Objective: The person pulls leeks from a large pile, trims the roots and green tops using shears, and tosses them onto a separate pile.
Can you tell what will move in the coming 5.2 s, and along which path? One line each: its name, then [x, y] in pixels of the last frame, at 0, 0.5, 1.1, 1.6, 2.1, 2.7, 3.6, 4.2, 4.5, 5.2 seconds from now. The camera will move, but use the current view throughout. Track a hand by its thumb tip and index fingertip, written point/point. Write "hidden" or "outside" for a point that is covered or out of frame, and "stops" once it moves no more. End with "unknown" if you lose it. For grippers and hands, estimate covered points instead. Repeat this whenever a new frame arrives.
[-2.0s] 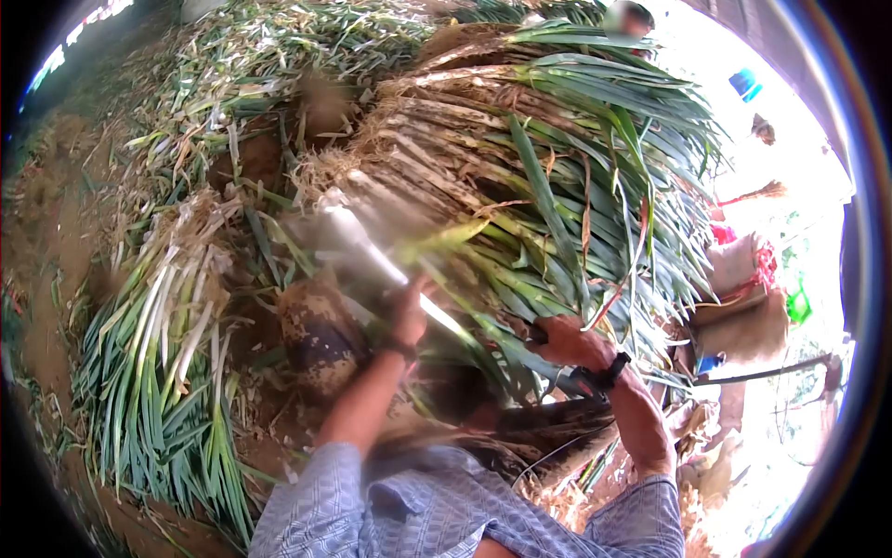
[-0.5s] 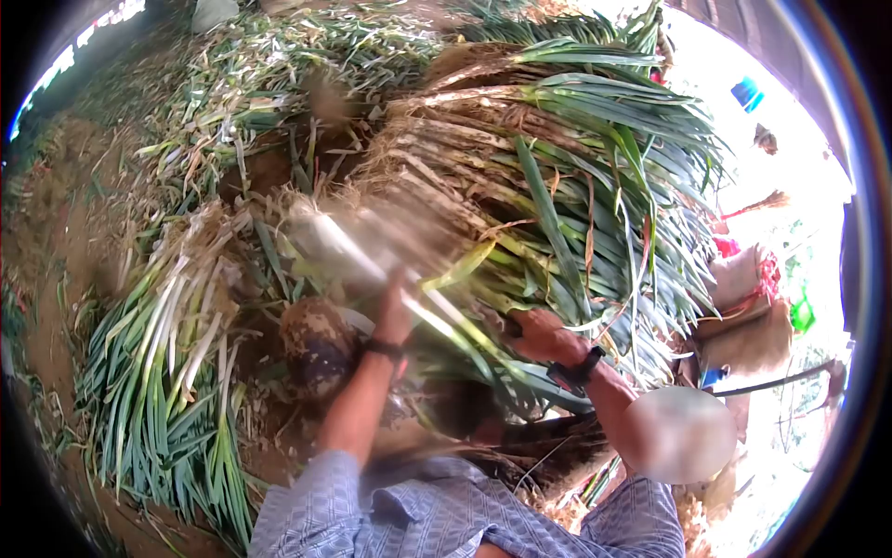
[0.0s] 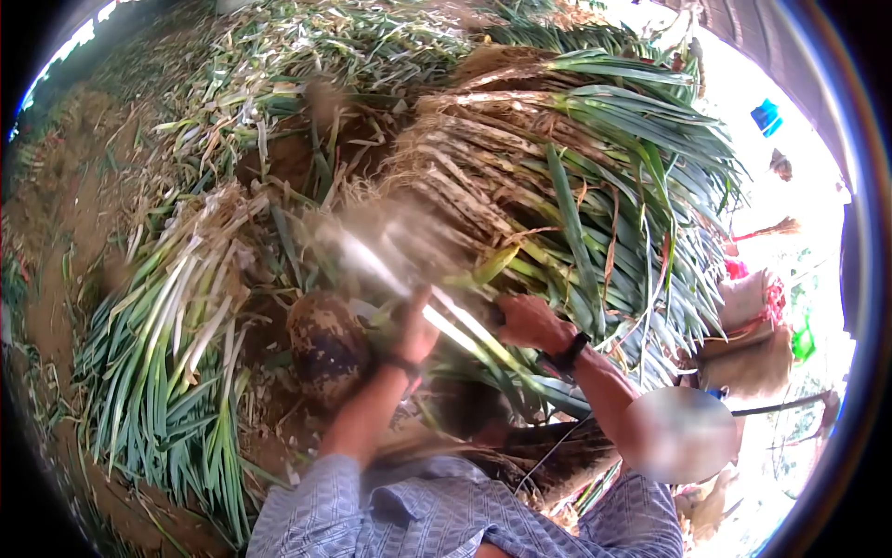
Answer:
bunch of leeks: [463, 332] [468, 336] [481, 345] [478, 341] [473, 337] [472, 332] [479, 323] [479, 324] [477, 328] [474, 340]
dark-handled metal hand tool: [492, 314] [535, 321] [586, 369] [551, 333] [496, 292] [562, 330] [586, 347] [513, 283] [561, 324] [576, 407]
left hand: [426, 286]/[436, 286] [441, 291]/[447, 291] [463, 301]/[464, 293] [461, 299]/[465, 297] [457, 297]/[461, 296] [439, 281]/[437, 278] [441, 263]/[457, 260] [434, 271]/[452, 264] [429, 274]/[444, 270] [426, 273]/[436, 267]
right hand: [497, 327]/[498, 314] [533, 331]/[545, 328] [590, 377]/[598, 376] [550, 342]/[561, 337] [490, 304]/[493, 289] [560, 347]/[570, 340] [579, 360]/[589, 353] [511, 301]/[520, 293] [559, 340]/[570, 332] [583, 414]/[586, 406]

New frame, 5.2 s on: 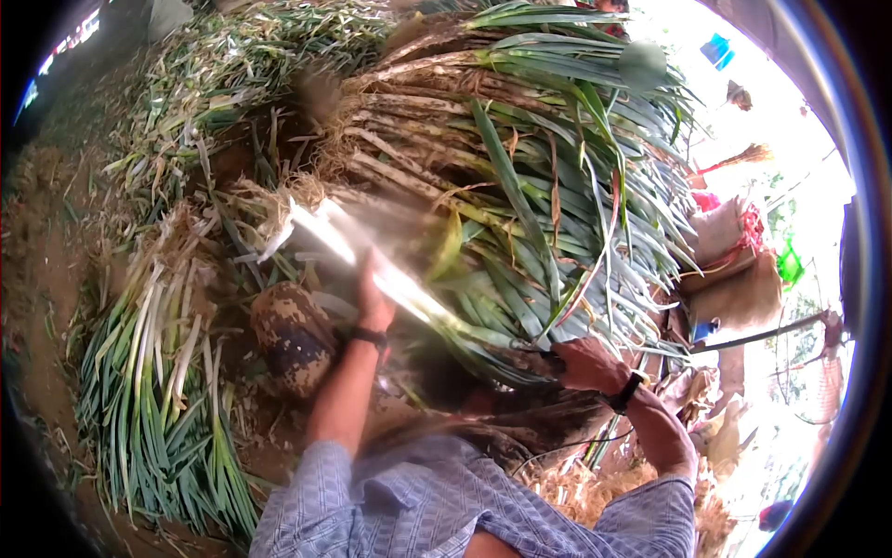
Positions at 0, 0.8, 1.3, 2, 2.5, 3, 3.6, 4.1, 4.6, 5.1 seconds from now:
bunch of leeks: [429, 310] [419, 311] [414, 306] [389, 231] [379, 244] [257, 208] [26, 224] hidden hidden hidden
bunch of leeks: hidden hidden hidden hidden [403, 201] [403, 201] [403, 201] [413, 245] [407, 257] [399, 254]
dark-handled metal hand tool: [548, 361] [511, 333] [491, 311] [507, 300] [485, 278] [479, 275] [477, 277] [493, 298] [504, 325] [487, 313]
left hand: [366, 251]/[379, 244] [370, 258]/[379, 254] [371, 261]/[377, 255] [363, 164]/[365, 163] [354, 185]/[355, 184] [167, 104]/[184, 116] [40, 208]/[29, 201] [422, 269]/[418, 263] [395, 250]/[407, 251] [391, 251]/[402, 246]
right hand: [557, 368]/[559, 359] [511, 335]/[515, 324] [493, 323]/[501, 314] [508, 313]/[513, 304] [483, 295]/[493, 290] [480, 290]/[482, 283] [481, 295]/[487, 286] [493, 310]/[502, 304] [497, 330]/[507, 321] [483, 321]/[495, 318]

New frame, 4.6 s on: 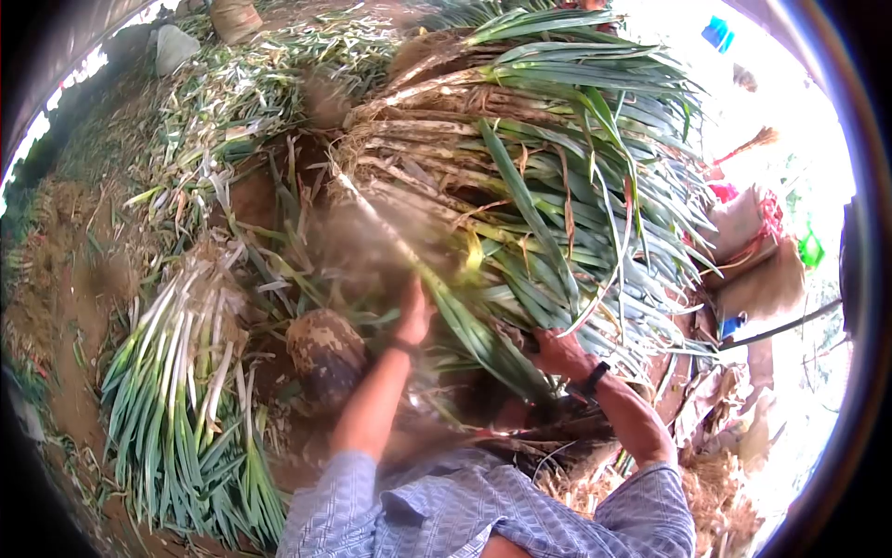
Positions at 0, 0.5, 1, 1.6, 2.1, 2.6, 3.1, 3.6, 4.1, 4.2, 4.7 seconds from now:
bunch of leeks: [429, 279] [421, 276] [415, 278] [406, 285] [415, 289] [420, 311] [439, 312] [445, 307] [426, 313] stops
dark-handled metal hand tool: [527, 340] [510, 329] [480, 302] [474, 293] [453, 289] [473, 307] [548, 319] [542, 315] [482, 282] [473, 277] [455, 269]
left hand: [418, 272]/[430, 272] [414, 274]/[424, 268] [410, 276]/[415, 276] [373, 246]/[359, 243] [395, 260]/[397, 258] [406, 281]/[407, 281] [422, 268]/[429, 275] [435, 274]/[434, 279] [406, 267]/[408, 266] [406, 267]/[409, 266] [403, 261]/[408, 259]
right hand: [520, 346]/[530, 336] [507, 338]/[518, 333] [472, 313]/[485, 303] [464, 309]/[479, 300] [445, 294]/[452, 280] [472, 319]/[482, 310] [544, 331]/[556, 326] [542, 327]/[556, 321] [480, 294]/[491, 288] [466, 288]/[476, 280] [446, 286]/[454, 271]

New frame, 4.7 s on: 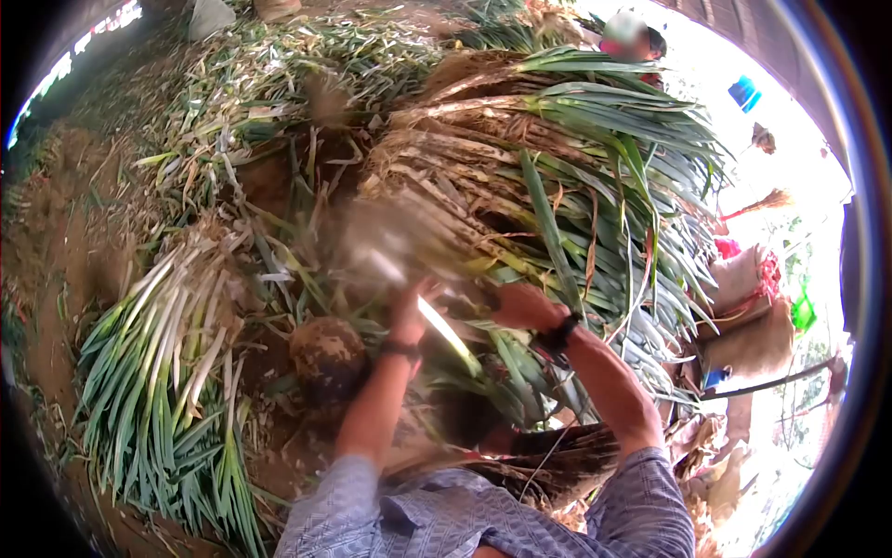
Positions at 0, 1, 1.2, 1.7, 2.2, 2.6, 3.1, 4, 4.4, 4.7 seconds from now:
bunch of leeks: [440, 326] [456, 334] [458, 336] [461, 342] [460, 353] [469, 348] [472, 343] [458, 342] stops
dark-handled metal hand tool: [486, 297] [587, 378] [589, 375] [587, 371] [584, 371] [581, 374] [574, 383] [558, 377] [551, 378] [535, 363]
left hand: [424, 277]/[427, 275] [444, 280]/[445, 278] [452, 282]/[449, 277] [455, 291]/[459, 289] [453, 309]/[454, 306] [465, 305]/[470, 304] [457, 317]/[463, 311] [439, 323]/[439, 318] [433, 311]/[434, 311] [441, 318]/[434, 315]
right hand: [477, 314]/[483, 299] [589, 390]/[600, 383] [590, 386]/[600, 383] [585, 388]/[598, 385] [579, 388]/[591, 384] [577, 387]/[587, 383] [572, 395]/[580, 389] [558, 387]/[563, 383] [553, 390]/[559, 384] [533, 370]/[543, 368]

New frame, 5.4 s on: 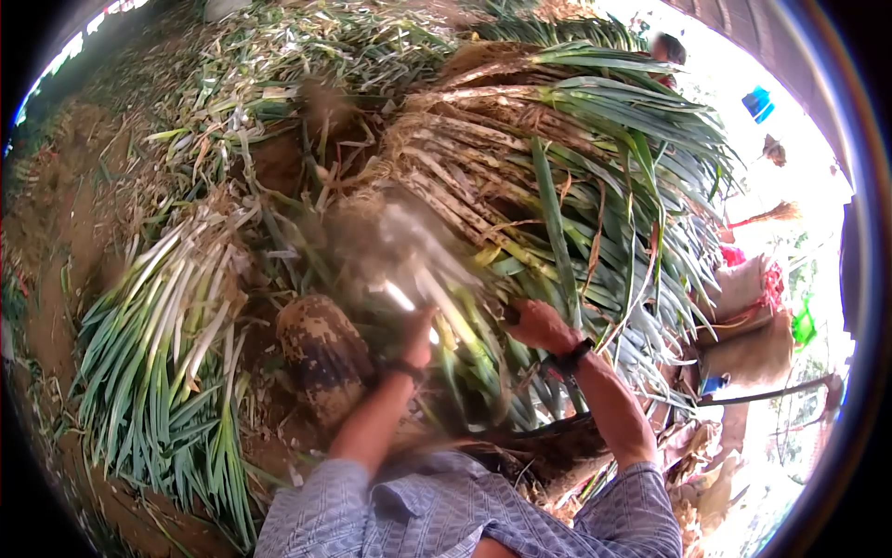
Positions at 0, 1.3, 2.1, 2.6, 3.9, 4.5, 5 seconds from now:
dark-handled metal hand tool: [506, 312] [494, 307] [511, 329] [482, 310] [549, 373] [519, 327] [522, 322]
left hand: [437, 305]/[433, 302] [404, 255]/[402, 252] [412, 268]/[415, 263] [412, 270]/[403, 260] [417, 264]/[409, 254] [419, 249]/[427, 246] [421, 247]/[427, 245]
right hand: [500, 320]/[507, 313] [482, 316]/[494, 307] [506, 337]/[511, 324] [479, 313]/[478, 304] [554, 381]/[556, 373] [522, 332]/[524, 324] [522, 331]/[525, 321]

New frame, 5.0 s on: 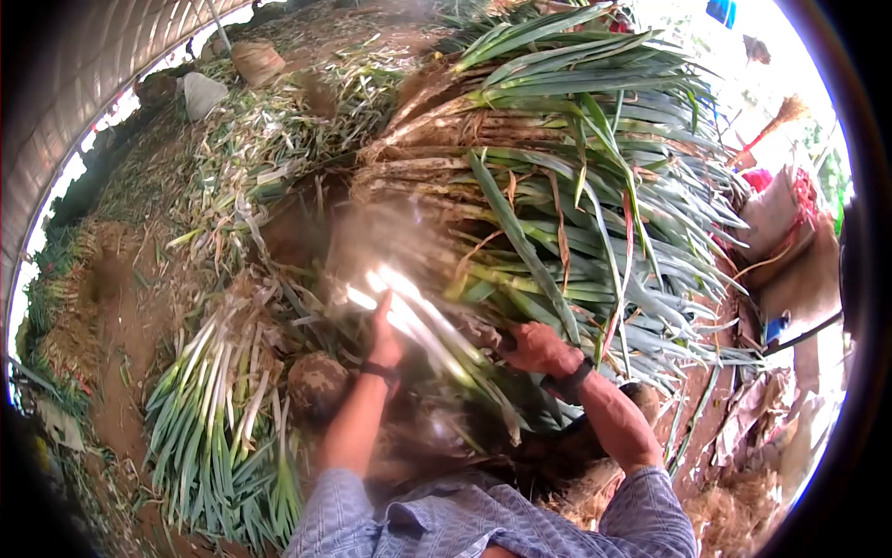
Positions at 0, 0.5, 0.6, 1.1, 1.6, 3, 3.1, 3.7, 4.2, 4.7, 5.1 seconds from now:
bunch of leeks: [438, 340] [439, 342] [438, 343] [436, 337] [441, 332] [402, 315] [402, 314] [397, 311] [401, 311] [407, 320] [416, 316]
dark-handled metal hand tool: [500, 339] [489, 341] [488, 343] [489, 338] [494, 341] [510, 372] [510, 373] [486, 363] [486, 365] [488, 352] [483, 337]
left hand: [388, 292]/[398, 287] [397, 299]/[395, 294] [399, 300]/[393, 297] [405, 301]/[412, 296] [405, 295]/[416, 287] [359, 256]/[363, 253] [359, 257]/[362, 253] [363, 260]/[365, 256] [363, 263]/[368, 262] [366, 261]/[375, 259] [396, 273]/[398, 269]
right hand: [500, 348]/[506, 336] [490, 352]/[502, 345] [488, 352]/[502, 345] [487, 346]/[498, 338] [492, 348]/[494, 335] [529, 385]/[532, 375] [524, 382]/[529, 372] [489, 375]/[498, 361] [488, 376]/[500, 365] [487, 362]/[492, 341] [482, 348]/[489, 332]

